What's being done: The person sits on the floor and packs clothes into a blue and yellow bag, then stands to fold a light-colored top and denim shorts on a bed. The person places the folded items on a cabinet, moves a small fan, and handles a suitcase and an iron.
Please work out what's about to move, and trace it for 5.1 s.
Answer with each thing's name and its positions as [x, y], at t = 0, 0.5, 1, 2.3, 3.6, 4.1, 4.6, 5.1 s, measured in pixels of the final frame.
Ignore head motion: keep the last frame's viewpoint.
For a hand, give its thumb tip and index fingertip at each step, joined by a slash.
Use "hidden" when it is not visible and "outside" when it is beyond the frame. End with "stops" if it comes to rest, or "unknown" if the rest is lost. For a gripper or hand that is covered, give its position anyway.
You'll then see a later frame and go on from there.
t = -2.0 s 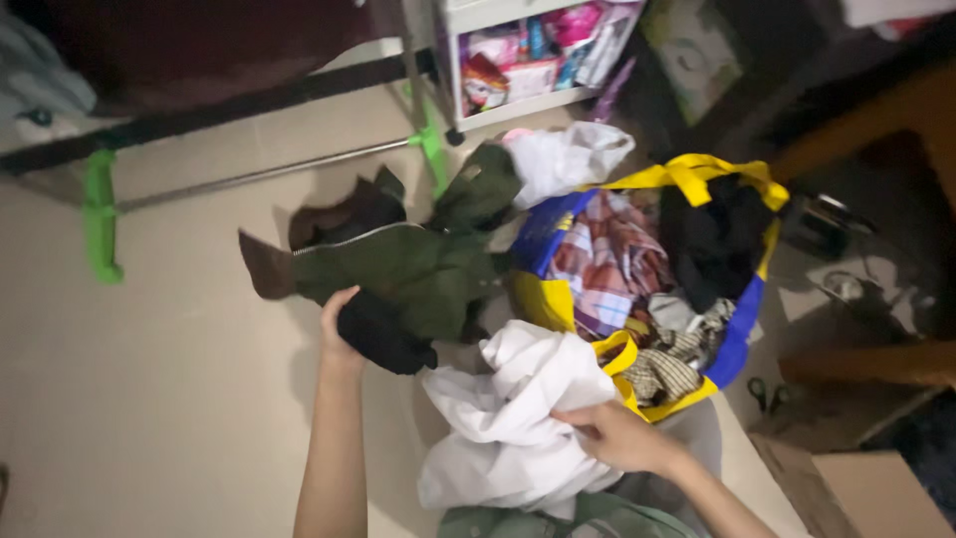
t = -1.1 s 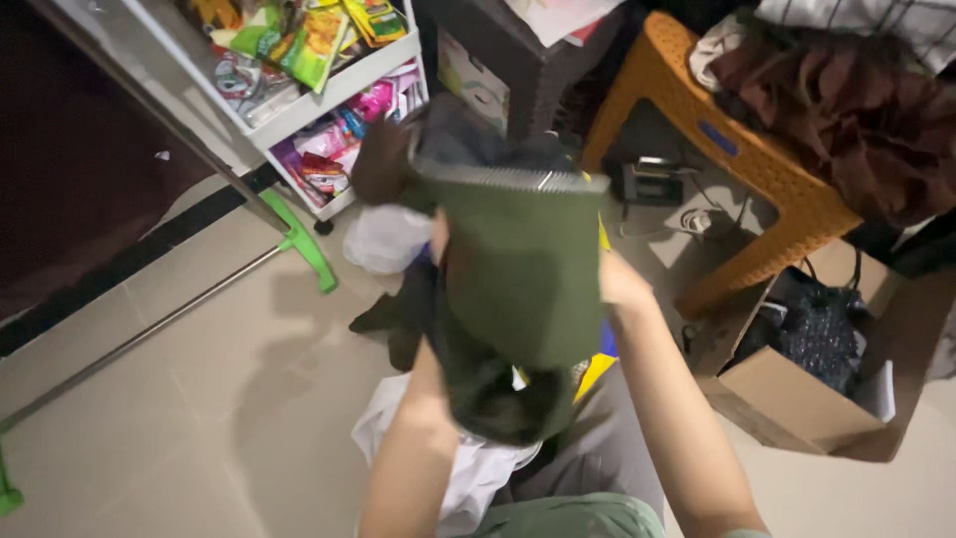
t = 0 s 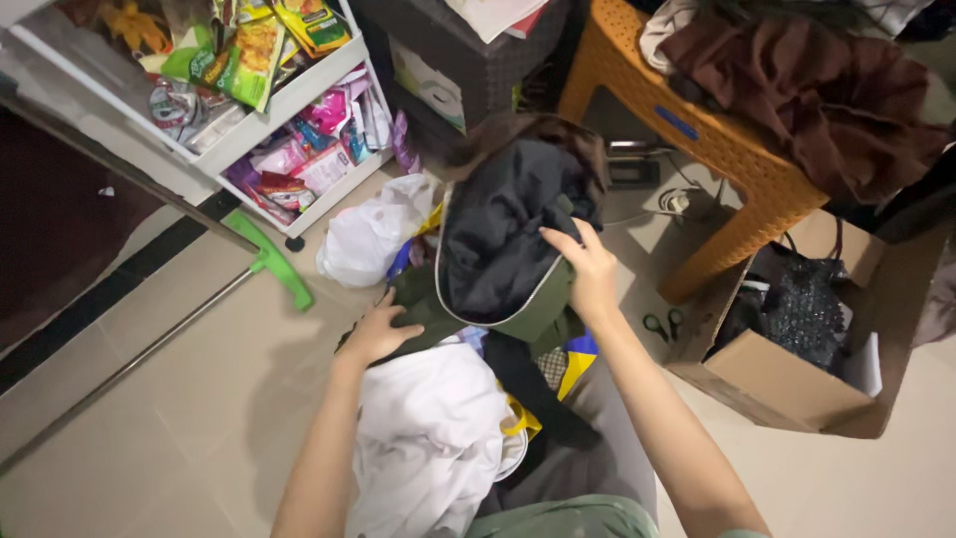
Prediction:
olive green jacket with brown collar: [500, 254] [497, 280] [490, 293] [484, 308] [572, 296] stops
white garment: [429, 436] [429, 436] [429, 436] [423, 449] [480, 266] [481, 226] [506, 231] [503, 211]
blue and yellow bag: [508, 314] [508, 314] [508, 314] [508, 314] [508, 314] [498, 270] [507, 267] [521, 258]
left hand: [417, 333]/[400, 312] [391, 336]/[391, 319] [527, 317]/[529, 292] [446, 508]/[393, 415] [481, 295]/[458, 261] [502, 277]/[484, 229] [552, 364]/[542, 277] [522, 304]/[528, 238]
right hand: [563, 256]/[550, 235] [540, 361]/[513, 291] [528, 328]/[515, 277] [502, 328]/[495, 318] [504, 371]/[491, 328] [569, 271]/[555, 257] [584, 281]/[578, 260] [610, 347]/[603, 338]

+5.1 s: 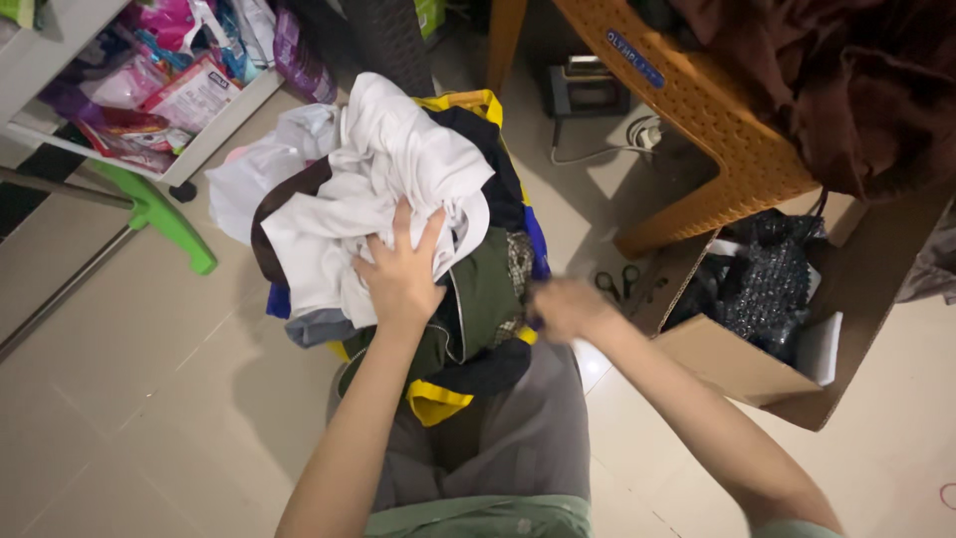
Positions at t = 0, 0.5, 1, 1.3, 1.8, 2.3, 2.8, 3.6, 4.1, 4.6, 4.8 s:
white garment: [381, 202] [385, 198] [407, 213] [408, 208] [412, 200] [399, 241] [392, 254] [437, 252] [397, 250] [420, 267] [412, 261]
blue and yellow bag: [418, 254] [422, 255] [425, 251] [414, 257] [395, 261] [394, 267] [432, 258] [428, 271] [421, 257] [403, 246] [405, 241]
left hand: [439, 291]/[440, 212] [458, 310]/[445, 217] [464, 338]/[478, 248] [461, 326]/[479, 244] [474, 359]/[481, 268] [400, 357]/[424, 349] [378, 374]/[377, 362] [348, 371]/[362, 389] [270, 285]/[250, 253] [301, 275]/[293, 276] [311, 226]/[301, 203]
right hand: [545, 333]/[539, 320] [520, 361]/[516, 343] [498, 410]/[495, 371] [437, 464]/[430, 447] [461, 521]/[459, 511] [401, 319]/[360, 302] [424, 324]/[358, 268] [391, 295]/[396, 274] [347, 302]/[299, 237] [343, 297]/[346, 258] [325, 299]/[324, 244]

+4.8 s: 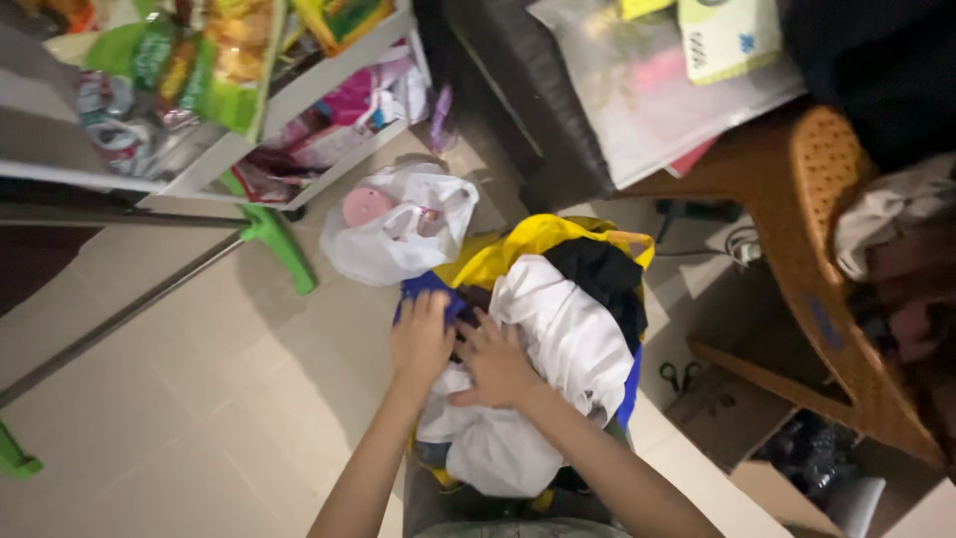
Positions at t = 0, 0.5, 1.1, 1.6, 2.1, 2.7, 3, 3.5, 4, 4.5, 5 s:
white garment: [530, 374] [532, 384] [535, 392] [516, 345] [521, 375] stops
blue and yellow bag: [526, 351] [529, 355] [536, 351] [556, 349] [527, 348] [532, 363] [527, 373] stops
green-handled scissors: [681, 380] [681, 380] [681, 380] [681, 380] [681, 380] [668, 380] [643, 387] [634, 411] [654, 465] outside outside
left hand: [449, 328]/[442, 304] [517, 249]/[517, 239] [566, 245]/[557, 230] [585, 456]/[593, 427] [544, 414]/[547, 400] [553, 416]/[553, 402] [642, 484]/[654, 487] [666, 473]/[677, 467] [659, 458]/[656, 438] [564, 521]/[580, 518] outside
right hand: [454, 401]/[456, 343] [519, 398]/[529, 335] [521, 379]/[537, 345] [540, 312]/[542, 299] [660, 373]/[676, 366] [644, 397]/[668, 369] [645, 391]/[646, 376] [640, 404]/[637, 384] [660, 461]/[665, 456] outside outside

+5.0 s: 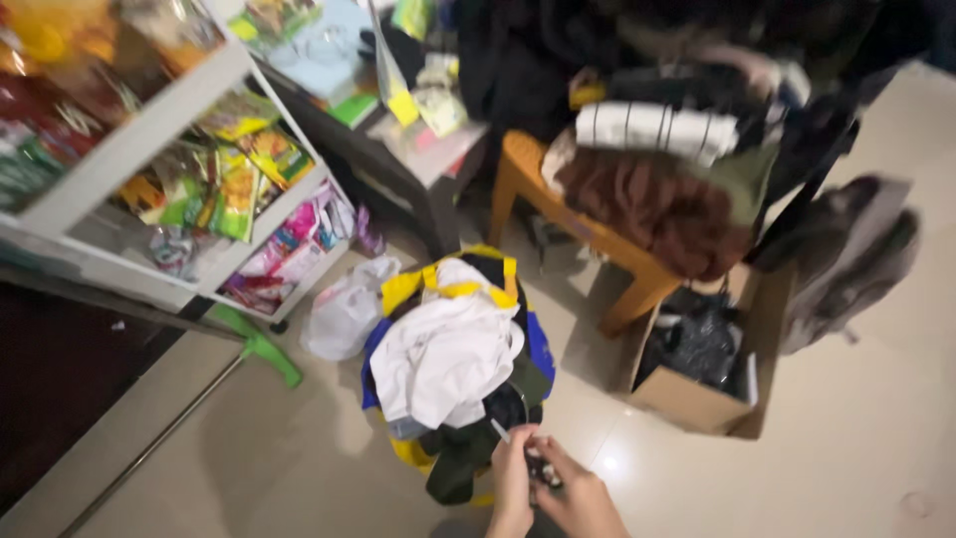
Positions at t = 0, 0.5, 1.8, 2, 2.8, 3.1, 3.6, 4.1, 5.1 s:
green-handled scissors: [530, 456] [477, 342] [434, 134] [433, 134] hidden hidden hidden hidden hidden
left hand: [525, 432]/[537, 433] [485, 370]/[487, 356] [444, 166]/[432, 164] [458, 184]/[456, 181] [901, 334]/[885, 334] outside outside outside outside
right hand: [539, 486]/[545, 440] [492, 383]/[502, 344] [539, 121]/[528, 122] [555, 131]/[544, 132] outside outside outside outside outside

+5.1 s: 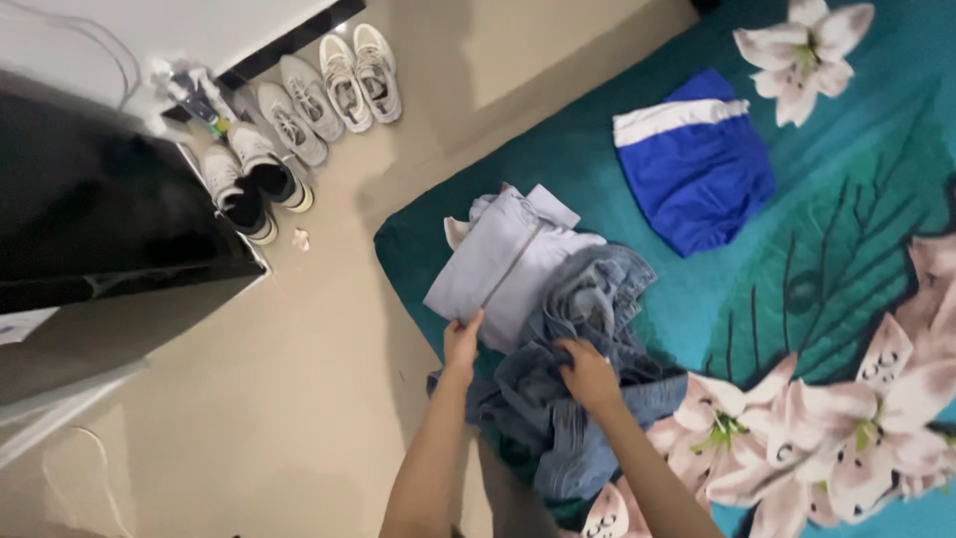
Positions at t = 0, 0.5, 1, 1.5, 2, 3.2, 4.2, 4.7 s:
lavender zip-up top: [505, 262] [499, 271] [492, 284] [499, 297] [330, 388] outside outside outside
blue denim garment: [575, 366] [561, 367] [505, 361] stops
left hand: [483, 309]/[469, 319] [480, 312]/[477, 312] [472, 281]/[428, 255] [493, 291]/[487, 261] [271, 441]/[259, 384] outside outside outside
right hand: [564, 366]/[559, 344] [550, 378]/[545, 353] [525, 314]/[565, 305] [513, 317]/[519, 302] [397, 403]/[395, 367] outside outside outside

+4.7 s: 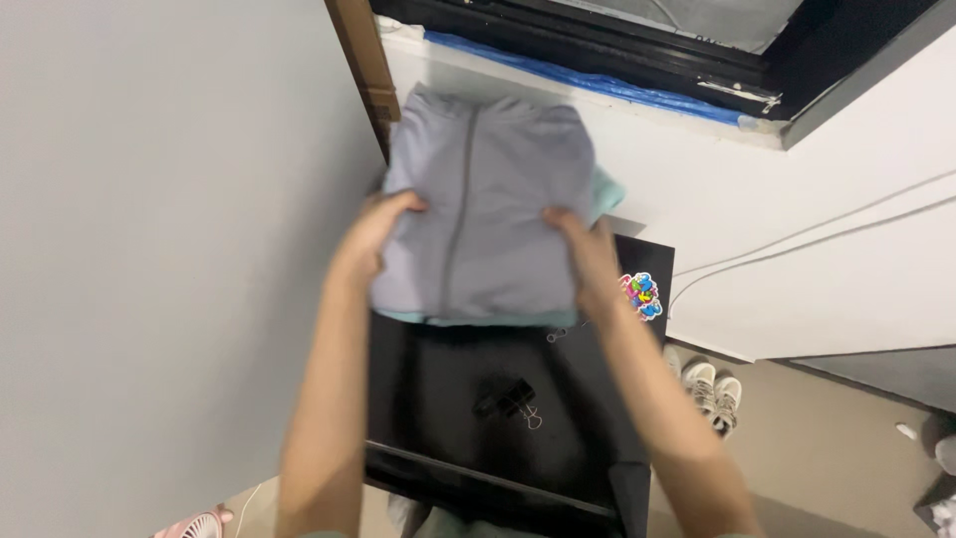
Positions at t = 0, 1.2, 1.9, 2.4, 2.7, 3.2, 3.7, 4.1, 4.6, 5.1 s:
lavender zip-up top: [481, 209] [427, 284] [420, 286] [420, 286] [420, 286] [420, 286] hidden hidden hidden hidden
mint green zip-up top: [500, 232] [501, 274] [500, 290] [500, 290] [500, 290] [500, 290] hidden hidden hidden hidden
black binder clip: [520, 400] [520, 400] [565, 410] [620, 344] [628, 327] [648, 345] hidden hidden hidden hidden
small dark clip-like item: [485, 405] [485, 405] [485, 405] [598, 337] [608, 319] [616, 320] hidden hidden hidden hidden
left hand: [419, 203]/[425, 201] [389, 306]/[368, 272] [490, 432]/[502, 418] [594, 393]/[593, 352] [599, 373]/[597, 337] [604, 451]/[612, 435] outside outside outside outside
right hand: [550, 214]/[562, 200] [520, 325]/[546, 300] [552, 426]/[557, 406] [616, 357]/[619, 337] [625, 342]/[626, 319] [647, 471]/[653, 443] outside outside outside outside

